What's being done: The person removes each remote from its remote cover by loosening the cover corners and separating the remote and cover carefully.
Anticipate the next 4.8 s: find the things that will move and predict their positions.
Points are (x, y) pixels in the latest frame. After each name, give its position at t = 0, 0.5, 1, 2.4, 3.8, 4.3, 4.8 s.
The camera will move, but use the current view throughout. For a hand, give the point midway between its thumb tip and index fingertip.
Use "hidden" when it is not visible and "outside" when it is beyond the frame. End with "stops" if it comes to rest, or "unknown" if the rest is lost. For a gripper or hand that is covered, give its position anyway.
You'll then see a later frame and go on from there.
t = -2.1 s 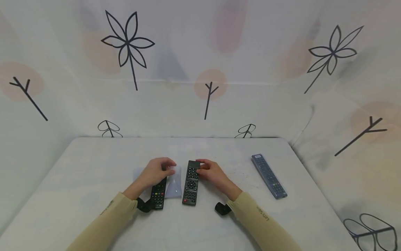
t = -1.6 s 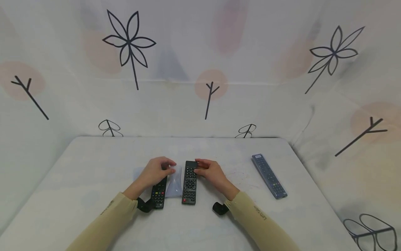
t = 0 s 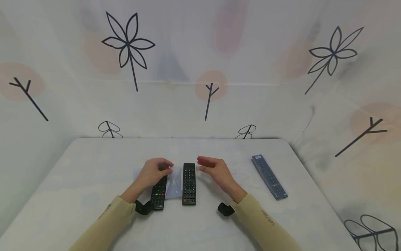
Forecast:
long black remote: (269, 177) (269, 177) (269, 177) (269, 177) (262, 174) (247, 175) (227, 182)
translucent bluish remote cover: (269, 177) (269, 177) (269, 177) (269, 177) (261, 174) (246, 175) (226, 182)
left hand: (178, 169) (177, 170) (178, 170) (179, 179) (198, 187) (199, 183) (203, 179)
right hand: (204, 163) (210, 163) (221, 163) (260, 165) (269, 175) (255, 177) (237, 187)

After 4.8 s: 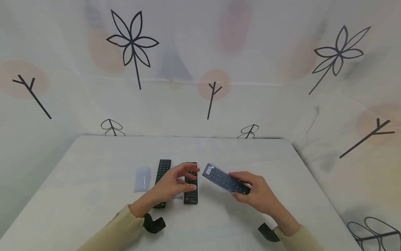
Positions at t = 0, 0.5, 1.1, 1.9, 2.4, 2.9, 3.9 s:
long black remote: (226, 181) (214, 191) (210, 188) (203, 188) (199, 191) (203, 187) (208, 187)
translucent bluish remote cover: (226, 181) (214, 191) (210, 188) (203, 188) (200, 191) (205, 188) (210, 192)
left hand: (203, 177) (206, 183) (197, 180) (192, 178) (190, 172) (195, 168) (210, 168)
right hand: (237, 186) (224, 191) (230, 189) (234, 191) (227, 198) (221, 199) (218, 194)

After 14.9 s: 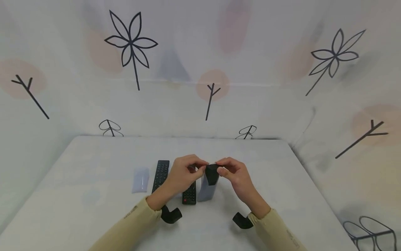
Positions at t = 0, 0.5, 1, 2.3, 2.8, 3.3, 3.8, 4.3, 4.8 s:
left hand: (212, 167) (212, 164) (210, 163) (208, 170) (207, 173) (208, 175) stops
right hand: (222, 168) (224, 166) (223, 167) (222, 171) (221, 174) (221, 176) stops

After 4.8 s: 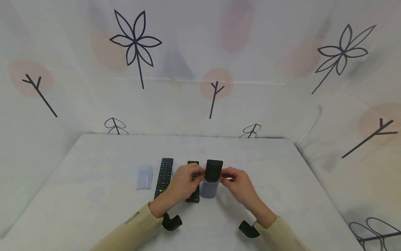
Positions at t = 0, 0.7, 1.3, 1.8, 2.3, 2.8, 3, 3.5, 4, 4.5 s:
left hand: (211, 176) (211, 178) (210, 182) (210, 183) (210, 184) (209, 185) stops
right hand: (224, 177) (224, 179) (223, 184) (223, 185) stops

